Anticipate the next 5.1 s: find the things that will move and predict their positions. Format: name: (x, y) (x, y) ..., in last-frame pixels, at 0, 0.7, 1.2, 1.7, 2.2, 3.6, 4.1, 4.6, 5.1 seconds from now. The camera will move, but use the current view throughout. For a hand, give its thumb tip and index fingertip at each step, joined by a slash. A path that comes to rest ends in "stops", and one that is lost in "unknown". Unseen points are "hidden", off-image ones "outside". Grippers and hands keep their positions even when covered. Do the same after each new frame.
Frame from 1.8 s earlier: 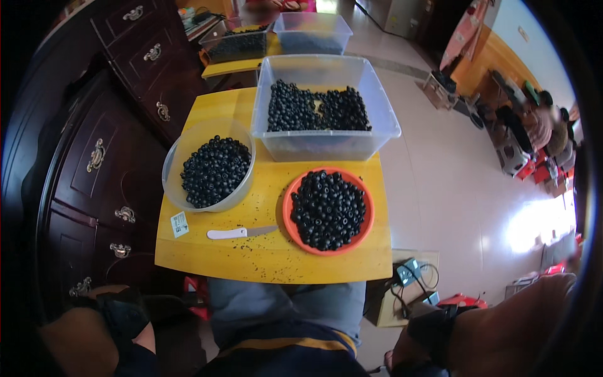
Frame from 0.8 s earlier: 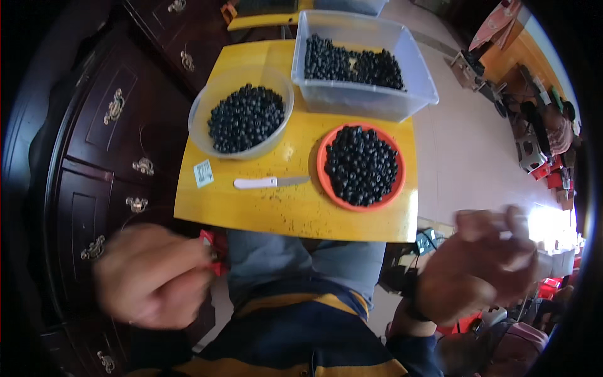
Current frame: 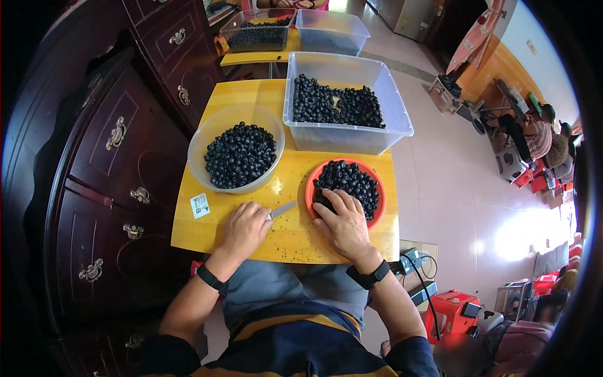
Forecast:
small knife with white handle: (268, 218) (266, 219) (267, 219) (267, 215) (273, 222) (296, 247) (305, 252) (309, 254) (288, 247)
handful of small black berries: hidden hidden (334, 190) (359, 212) (333, 241) (313, 263) stops
left hand: (269, 222)/(268, 211) (269, 223)/(268, 217) (269, 225)/(268, 217) (267, 223)/(265, 217) (275, 231)/(275, 229) (303, 259)/(299, 247) (310, 267)/(306, 259) (303, 263)/(305, 249) (301, 255)/(300, 247)
right hand: (317, 222)/(318, 204) (323, 203)/(325, 196) (328, 186)/(330, 180) (368, 192)/(357, 188) (341, 223)/(330, 218) (318, 246)/(309, 248) (318, 250)/(309, 249) (308, 260)/(310, 256) (313, 245)/(307, 247)

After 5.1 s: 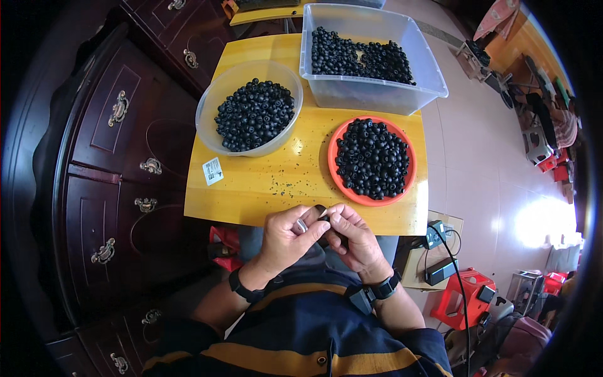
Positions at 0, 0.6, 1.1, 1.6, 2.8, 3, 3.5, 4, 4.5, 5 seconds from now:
small knife with white handle: (306, 220) (299, 206) (316, 219) (314, 221) (316, 224) (319, 224) (306, 216) (322, 234) (309, 214) (312, 218)
left hand: (322, 224)/(321, 215) (314, 215)/(312, 206) (327, 226)/(316, 222) (331, 231)/(312, 227) (316, 226)/(325, 211) (315, 226)/(328, 213) (319, 220)/(324, 206) (324, 222)/(329, 208) (327, 227)/(310, 218) (330, 232)/(312, 220)
right hand: (336, 214)/(329, 215) (346, 212)/(339, 214) (337, 218)/(331, 216) (336, 222)/(330, 217) (346, 205)/(318, 209) (342, 207)/(319, 208) (332, 212)/(322, 209) (337, 211)/(330, 213) (335, 213)/(327, 213) (332, 218)/(324, 216)

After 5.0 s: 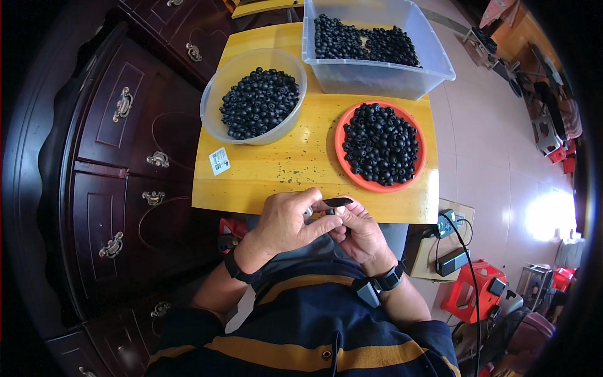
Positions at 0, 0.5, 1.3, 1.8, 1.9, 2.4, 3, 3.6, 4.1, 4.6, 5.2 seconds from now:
small knife with white handle: (319, 205) (321, 209) (271, 158) (323, 213) (318, 208) (322, 220) (318, 243) (318, 210) (319, 210) (320, 208) (318, 201)
left hand: (338, 219)/(320, 208) (337, 219)/(318, 215) (293, 161)/(284, 139) (333, 218)/(333, 205) (329, 213)/(332, 199) (330, 213)/(337, 193) (326, 223)/(329, 215) (338, 222)/(320, 208) (338, 221)/(318, 214) (333, 211)/(329, 200) (329, 210)/(336, 188)
right hand: (340, 205)/(332, 203) (342, 205)/(335, 204) (355, 187)/(327, 184) (355, 185)/(324, 181) (352, 190)/(328, 187) (344, 201)/(333, 199) (348, 202)/(342, 200) (342, 209)/(335, 205) (344, 208)/(338, 205) (344, 198)/(339, 201) (358, 183)/(329, 183)

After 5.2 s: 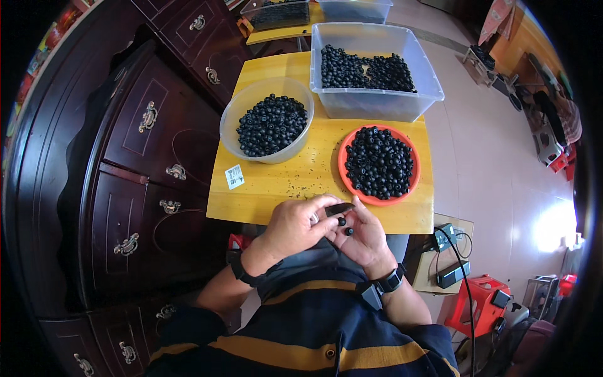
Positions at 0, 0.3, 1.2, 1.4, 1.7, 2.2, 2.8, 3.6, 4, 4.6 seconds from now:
small knife with white handle: (322, 213) (332, 226) (310, 206) (306, 204) (321, 204) (320, 211) (327, 206) (322, 195) (319, 195) (316, 192)
handful of small black berries: (345, 226) (348, 233) (343, 223) (344, 218) (348, 224) (339, 216) (340, 212) (342, 206) stops
left hand: (332, 221)/(338, 201) (340, 230)/(343, 213) (327, 213)/(334, 205) (324, 214)/(326, 198) (333, 207)/(334, 194) (330, 216)/(331, 196) (334, 210)/(331, 199) (341, 207)/(344, 197) (339, 209)/(341, 201) (335, 197)/(333, 200)
right hand: (358, 198)/(333, 198) (355, 196)/(324, 198) (340, 208)/(332, 208) (345, 203)/(338, 201) (341, 199)/(334, 199) (342, 178)/(314, 183) (344, 202)/(338, 199) (352, 197)/(347, 200) stops

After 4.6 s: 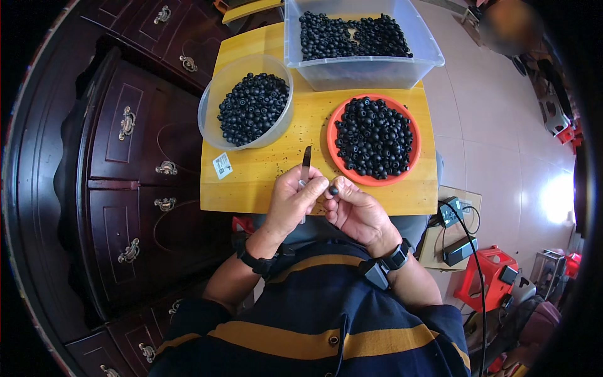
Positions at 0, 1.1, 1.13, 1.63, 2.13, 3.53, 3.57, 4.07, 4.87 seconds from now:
small knife with white handle: (304, 176) (316, 190) (317, 192) (260, 134) (299, 175) (307, 194) (307, 194) (302, 194) (315, 204)
handful of small black berries: hidden hidden hidden hidden hidden hidden hidden (368, 179) (337, 209)
left hand: (325, 181)/(324, 183) (336, 194)/(323, 187) (335, 193)/(323, 186) (278, 138)/(264, 123) (312, 182)/(305, 172) (319, 203)/(312, 196) (319, 203)/(312, 196) (320, 204)/(313, 196) (323, 206)/(320, 197)
right hand: (341, 182)/(338, 186) (338, 180)/(334, 181) (338, 180)/(334, 181) (344, 169)/(343, 149) (338, 176)/(340, 155) (359, 142)/(358, 138) (359, 141)/(358, 137) (382, 152)/(357, 150) (345, 180)/(326, 184)

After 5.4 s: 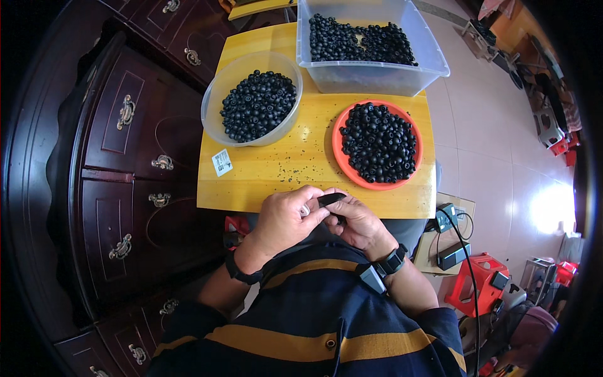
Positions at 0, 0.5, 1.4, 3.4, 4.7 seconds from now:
small knife with white handle: (314, 205) (314, 214) (315, 199) (318, 201) (305, 195)
right hand: (329, 200)/(324, 199) (337, 196)/(330, 191) (337, 198)/(329, 192) (338, 191)/(323, 188) (335, 193)/(328, 196)

